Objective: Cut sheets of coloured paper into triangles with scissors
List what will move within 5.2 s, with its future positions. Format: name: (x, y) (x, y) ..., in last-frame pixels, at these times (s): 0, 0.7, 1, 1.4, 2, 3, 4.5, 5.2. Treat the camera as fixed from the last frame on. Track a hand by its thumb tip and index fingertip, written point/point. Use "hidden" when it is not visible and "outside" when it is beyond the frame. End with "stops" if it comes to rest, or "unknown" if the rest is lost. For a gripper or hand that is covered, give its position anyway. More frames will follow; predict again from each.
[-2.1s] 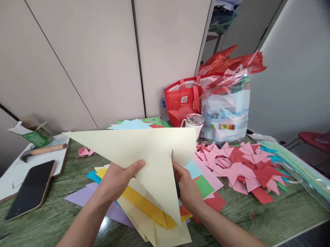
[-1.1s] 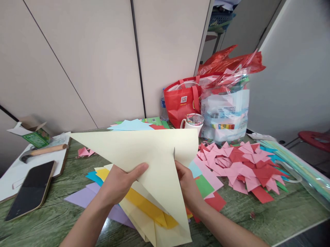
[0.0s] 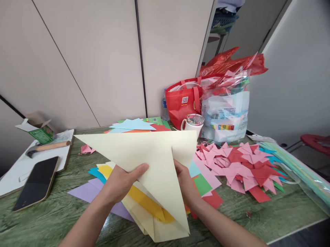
black-handled scissors: (173, 155) (163, 171) (163, 172) (163, 169) (167, 172) (169, 178) (170, 176) (170, 174)
folded pale yellow paper sheet: (150, 159) (137, 177) (137, 178) (138, 179) (140, 181) (139, 180) (141, 182) (142, 183)
left hand: (147, 162)/(143, 147) (134, 178)/(132, 166) (134, 180)/(131, 169) (136, 181)/(132, 170) (138, 184)/(133, 172) (137, 184)/(135, 171) (133, 180)/(133, 167) (135, 182)/(132, 171)
right hand: (158, 176)/(160, 167) (151, 183)/(152, 174) (152, 185)/(155, 179) (153, 185)/(158, 180) (157, 183)/(159, 177) (156, 182)/(159, 178) (158, 179)/(162, 175) (158, 178)/(162, 175)

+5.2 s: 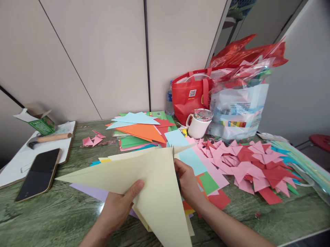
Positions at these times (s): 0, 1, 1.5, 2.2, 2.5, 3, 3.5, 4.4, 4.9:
black-handled scissors: (176, 172) (181, 164) (183, 142) (197, 147) (183, 178) (156, 203) (161, 194) (172, 171) (173, 181)
folded pale yellow paper sheet: (145, 180) (142, 184) (134, 172) (132, 128) (137, 124) stops
folded pale yellow paper sheet: hidden hidden (146, 172) (146, 172) (146, 172) (146, 172) (141, 170) (105, 156) (132, 164)
left hand: (139, 179)/(135, 167) (137, 173)/(132, 156) (129, 164)/(127, 155) (123, 121)/(127, 123) (133, 145)/(129, 138) (127, 170)/(128, 162) (116, 166)/(112, 154) (104, 164)/(100, 159) (122, 166)/(120, 161)
right hand: (164, 176)/(167, 172) (170, 163)/(170, 161) (175, 144)/(178, 138) (198, 150)/(194, 143) (175, 178)/(173, 168) (163, 201)/(153, 201) (167, 200)/(157, 199) (173, 180)/(172, 169) (180, 176)/(176, 176)

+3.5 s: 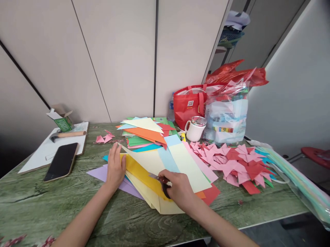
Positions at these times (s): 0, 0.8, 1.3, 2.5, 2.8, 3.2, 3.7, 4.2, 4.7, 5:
black-handled scissors: (162, 182) (172, 166) (173, 174) (170, 172) stops
folded pale yellow paper sheet: (147, 161) (123, 144) (140, 154) (140, 156) (138, 154) (123, 150) (123, 147) (133, 151) (136, 154) (136, 153)
stack of coloured paper offcut strips: (187, 165) (187, 165) (187, 165) (187, 165) (187, 165) (187, 165) (187, 165) (189, 170) (200, 151) (214, 143)
pile of pink and red folded paper pieces: (235, 164) (235, 164) (235, 164) (229, 161) (227, 160) (240, 164) stops
left hand: (127, 156)/(124, 147) (121, 151)/(118, 147) (134, 154)/(131, 151) (132, 158)/(132, 154) (130, 157)/(129, 152) (124, 156)/(127, 151) (125, 155)/(126, 152) (129, 156)/(135, 154) stops
right hand: (168, 184)/(159, 181) (172, 172)/(172, 162) (178, 168)/(175, 168) (232, 153)/(253, 151) (230, 147)/(243, 141) (179, 151)/(179, 143) (181, 160)/(185, 150) (189, 171)/(198, 155) (204, 154)/(207, 147) (221, 145)/(226, 137)

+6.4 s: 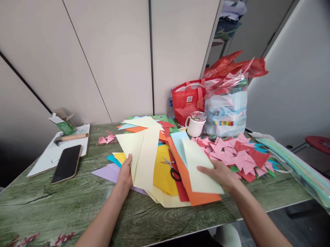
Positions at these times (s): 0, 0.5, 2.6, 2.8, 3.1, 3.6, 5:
folded pale yellow paper sheet: (141, 152) (145, 153) hidden (55, 121) (63, 121) hidden (149, 141)
stack of coloured paper offcut strips: (196, 168) (185, 173) (135, 177) (140, 190) (129, 203) (105, 238) (94, 223)
right hand: (199, 165)/(201, 165) (189, 176)/(197, 170) (149, 188)/(140, 166) (146, 201)/(135, 181) (136, 211)/(127, 191) (114, 233)/(107, 208) (161, 168)/(164, 164)

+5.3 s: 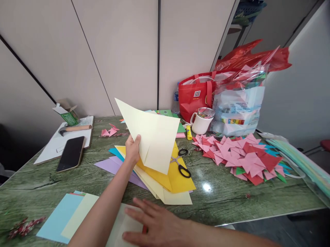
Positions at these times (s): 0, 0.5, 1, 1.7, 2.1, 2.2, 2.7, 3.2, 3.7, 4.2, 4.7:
black-handled scissors: (180, 163) (180, 163) (180, 163) (180, 163) (183, 156) (181, 154) (173, 151) (171, 152) (162, 162) stops
folded pale yellow paper sheet: (150, 134) (148, 139) (150, 137) (136, 130) (134, 129) (134, 130) (142, 131) (143, 132) (130, 126) (137, 128) (139, 129)
stack of coloured paper offcut strips: (90, 220) (94, 211) (93, 205) stops
left hand: (142, 135)/(140, 132) (139, 139)/(139, 138) (145, 141)/(146, 141) (146, 143)/(145, 144) (146, 142)/(146, 144) (146, 142)/(145, 143) (153, 146)/(152, 141) (157, 149)/(156, 144) (146, 140)/(143, 137) (152, 145)/(150, 150) (155, 149)/(153, 149)
right hand: outside/(129, 236) outside (169, 142)/(171, 137) (188, 169)/(178, 160) (186, 161)/(178, 155) (184, 159)/(176, 149) (162, 151)/(172, 150) (160, 153)/(170, 152) (154, 168)/(154, 162) (156, 171)/(155, 164) (158, 169)/(156, 164)

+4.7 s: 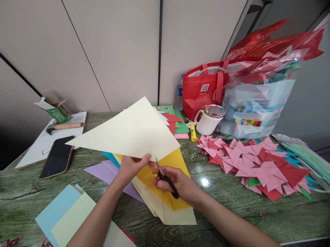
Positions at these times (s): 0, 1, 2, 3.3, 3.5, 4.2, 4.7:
folded pale yellow paper sheet: (134, 132) (136, 134) (136, 135) (141, 136) stops
left hand: (154, 157)/(152, 156) (152, 156)/(151, 156) (151, 155)/(151, 155) (156, 160)/(155, 163) (155, 160)/(155, 162) (155, 159)/(155, 161) (150, 153)/(150, 153)

